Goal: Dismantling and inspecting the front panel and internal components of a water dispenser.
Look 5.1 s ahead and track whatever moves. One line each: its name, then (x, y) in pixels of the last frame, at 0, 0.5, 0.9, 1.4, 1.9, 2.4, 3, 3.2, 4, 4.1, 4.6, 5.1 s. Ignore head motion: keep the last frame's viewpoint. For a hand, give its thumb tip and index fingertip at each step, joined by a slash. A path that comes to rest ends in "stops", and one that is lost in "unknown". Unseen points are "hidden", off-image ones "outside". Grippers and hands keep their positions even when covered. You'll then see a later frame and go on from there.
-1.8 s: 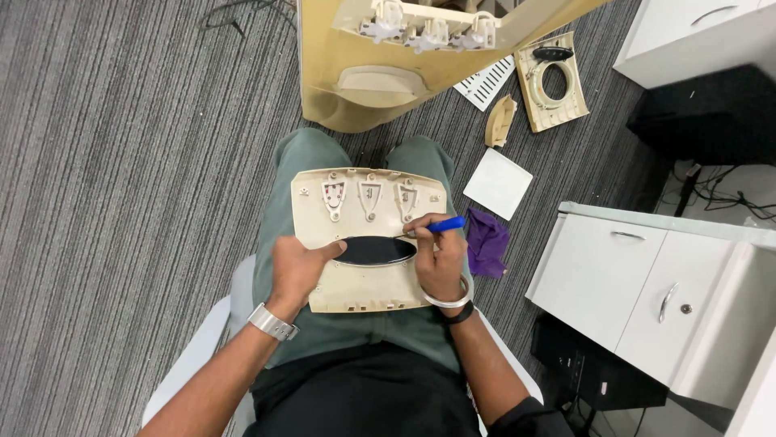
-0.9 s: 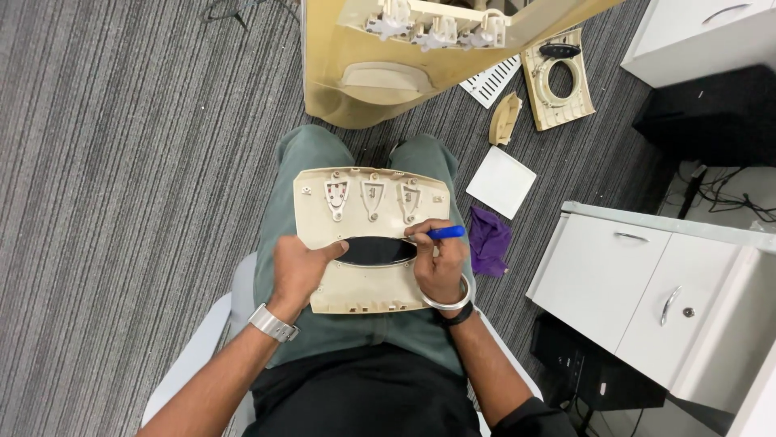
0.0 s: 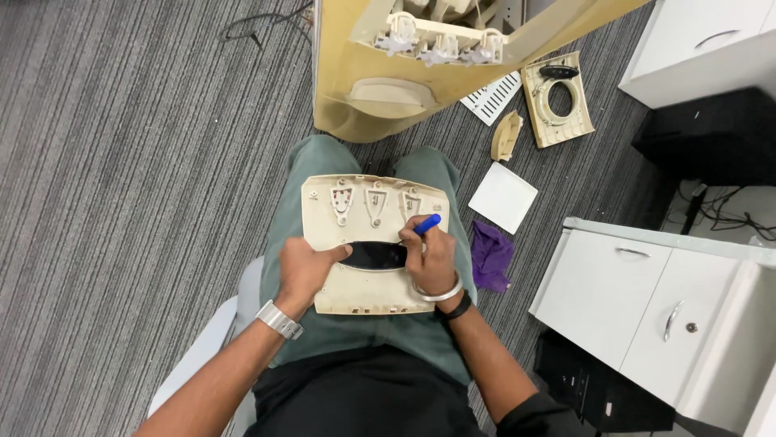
yellowed plastic dispenser front panel: (375, 243) (375, 241) (375, 239) (376, 241) (376, 241) (374, 247) (384, 258) (385, 280) (396, 316) (397, 315) (417, 332) (396, 288)
blue-handled screwdriver: (422, 227) (395, 222) (389, 225) (387, 221) (382, 220) (415, 221) (542, 263) (484, 238) (478, 273) (477, 278) (473, 304) (439, 364)
left hand: (347, 250)/(342, 240) (348, 248)/(344, 239) (349, 249)/(344, 240) (349, 249)/(343, 239) (350, 252)/(343, 243) (349, 252)/(343, 242) (348, 265)/(343, 251) (344, 289)/(341, 268) (348, 337)/(347, 314) (346, 336)/(348, 321) (348, 337)/(352, 307) (309, 236)/(335, 229)
right hand: (409, 223)/(413, 225) (376, 225)/(376, 226) (370, 227)/(372, 229) (372, 222)/(371, 224) (368, 225)/(369, 226) (404, 229)/(399, 230) (521, 263)/(506, 262) (471, 284)/(468, 270) (438, 341)/(436, 302) (437, 340)/(433, 310) (443, 343)/(447, 314) (460, 306)/(456, 315)

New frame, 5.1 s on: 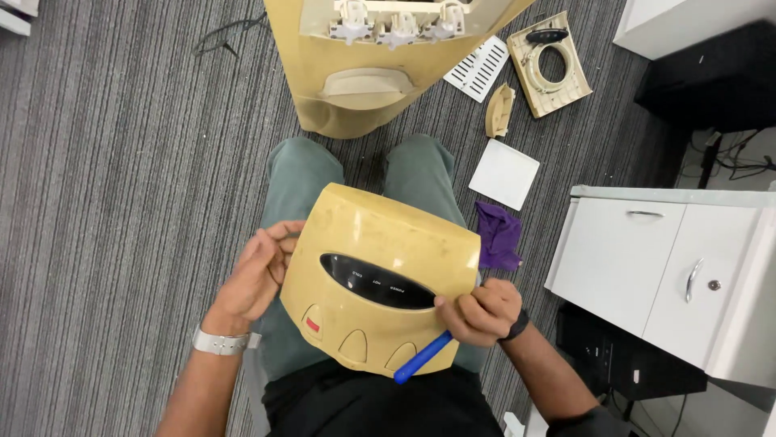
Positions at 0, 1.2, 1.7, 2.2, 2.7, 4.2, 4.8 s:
yellowed plastic dispenser front panel: (381, 279) (378, 288) (375, 286) (333, 238) (352, 162) (404, 167) (385, 251)
blue-handled screwdriver: (430, 351) (467, 243) (474, 249) (476, 228) hidden hidden (458, 254)
left hand: (288, 236)/(316, 227) (327, 280)/(340, 275) (332, 279)/(342, 270) (364, 201)/(361, 189) (461, 187)/(488, 125) (378, 125)/(339, 74) (372, 274)/(337, 219)
right hand: (447, 291)/(443, 300) (450, 271)/(426, 253) (444, 277)/(422, 261) (474, 251)/(439, 239) (413, 260)/(401, 225) (391, 270)/(390, 246) (424, 272)/(434, 239)

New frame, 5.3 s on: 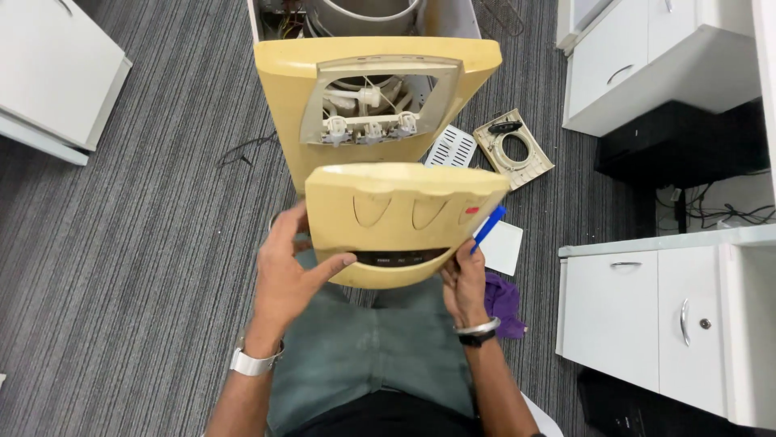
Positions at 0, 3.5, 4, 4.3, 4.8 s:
yellowed plastic dispenser front panel: (398, 222) (465, 247) (417, 290) (386, 337) (373, 346)
blue-handled screwdriver: (485, 231) (566, 172) (551, 231) (459, 279) (414, 317)
black oval display module with wires: (504, 126) (571, 162) (547, 251) (444, 306) (394, 327)
left hand: (354, 252)/(306, 191) (448, 272)/(425, 251) (379, 303)/(378, 276) (356, 341)/(332, 270) (362, 347)/(330, 288)
right hand: (470, 241)/(450, 238) (576, 175)/(534, 179) (566, 248)/(508, 246) (468, 289)/(426, 295) (397, 324)/(397, 305)

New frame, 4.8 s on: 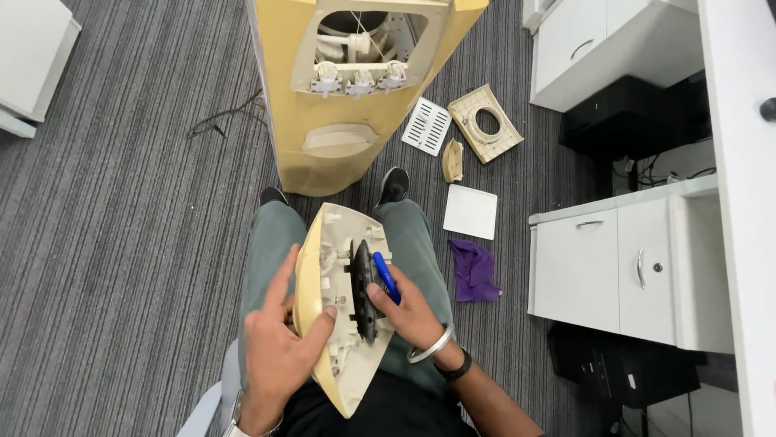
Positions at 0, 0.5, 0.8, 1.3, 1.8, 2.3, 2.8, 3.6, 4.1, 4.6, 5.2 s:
yellowed plastic dispenser front panel: (342, 306) (345, 294) (343, 287) (349, 280) (352, 283) (368, 283) (391, 284) stops
blue-handled screwdriver: (388, 280) (395, 268) (387, 267) (390, 263) (390, 262) (399, 268) (414, 266) (443, 265) (434, 268) (422, 264) (418, 264)
black oval display module with wires: (366, 289) (368, 289) (364, 284) (367, 275) (369, 278) (391, 268) (408, 279) stops
left hand: (330, 308)/(293, 247) (336, 302)/(300, 243) (333, 298)/(299, 240) (333, 297)/(304, 236) (342, 303)/(313, 239) (320, 305)/(314, 253) (368, 272)/(347, 229) (393, 249)/(394, 246) stops
right hand: (369, 287)/(370, 269) (360, 290)/(377, 275) (363, 282)/(374, 270) (366, 276)/(382, 271) (364, 277)/(379, 273) (382, 268)/(404, 253) (399, 268)/(419, 262) (427, 269)/(428, 258) (412, 284)/(425, 266) (401, 291)/(424, 263) (395, 292)/(423, 261)

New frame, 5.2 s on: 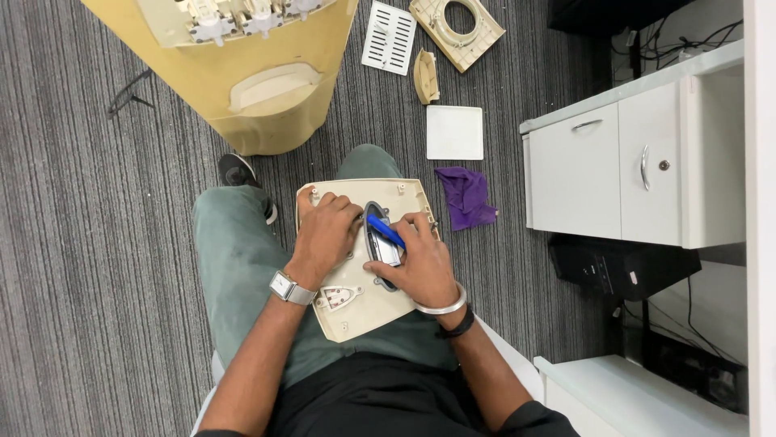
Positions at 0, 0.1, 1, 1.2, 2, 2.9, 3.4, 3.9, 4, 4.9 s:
blue-handled screwdriver: (388, 233) (387, 233) (396, 242) (425, 256) (394, 244) (393, 254) (462, 261) (402, 280) (400, 279) (401, 273)
left hand: (359, 222)/(360, 214) (359, 222)/(359, 215) (322, 237)/(322, 223) (313, 238)/(310, 218) (319, 243)/(316, 224) (320, 244)/(319, 224) (309, 241)/(308, 224) (308, 239)/(306, 221) stops
right hand: (367, 270)/(393, 228) (366, 270)/(392, 227) (361, 285)/(401, 233) (393, 265)/(419, 244) (376, 254)/(404, 220) (377, 254)/(403, 223) (432, 264)/(431, 256) (396, 280)/(397, 266) (399, 280)/(396, 266) (402, 272)/(398, 260)

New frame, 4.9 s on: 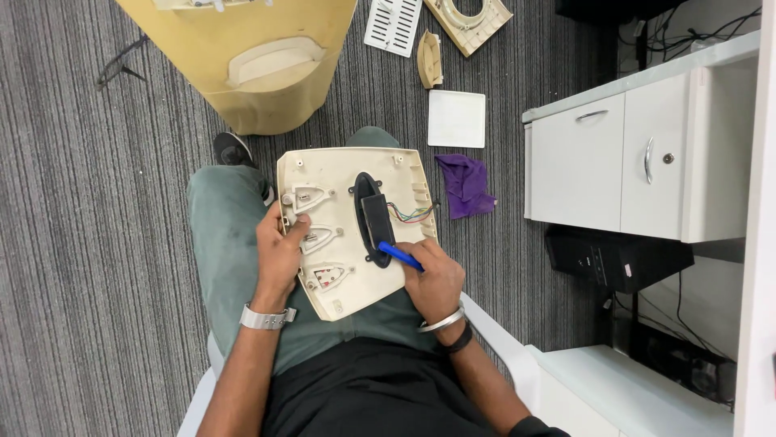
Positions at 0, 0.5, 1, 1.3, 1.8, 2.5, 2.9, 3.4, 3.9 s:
yellowed plastic dispenser front panel: (356, 229) (355, 231) (452, 192) (460, 173) (471, 151) (478, 154) (380, 247) stops
blue-handled screwdriver: (403, 257) (387, 239) hidden hidden hidden hidden (410, 254) (409, 256) (426, 265)
black oval display module with wires: (373, 220) (372, 220) hidden hidden hidden hidden (395, 231) stops
left hand: (307, 217)/(306, 201) (306, 218)/(305, 200) (400, 247)/(411, 187) (416, 180)/(402, 98) (439, 149)/(426, 107) (428, 149)/(421, 107) (344, 203)/(350, 171) (358, 200)/(345, 190) (345, 193)/(334, 188)
right hand: (403, 256)/(399, 244) (376, 243)/(389, 210) (432, 221)/(434, 203) (434, 221)/(436, 203) (447, 269)/(448, 246) (439, 232)/(440, 207) (403, 262)/(403, 226) (407, 262)/(406, 223) (405, 256)/(425, 216)

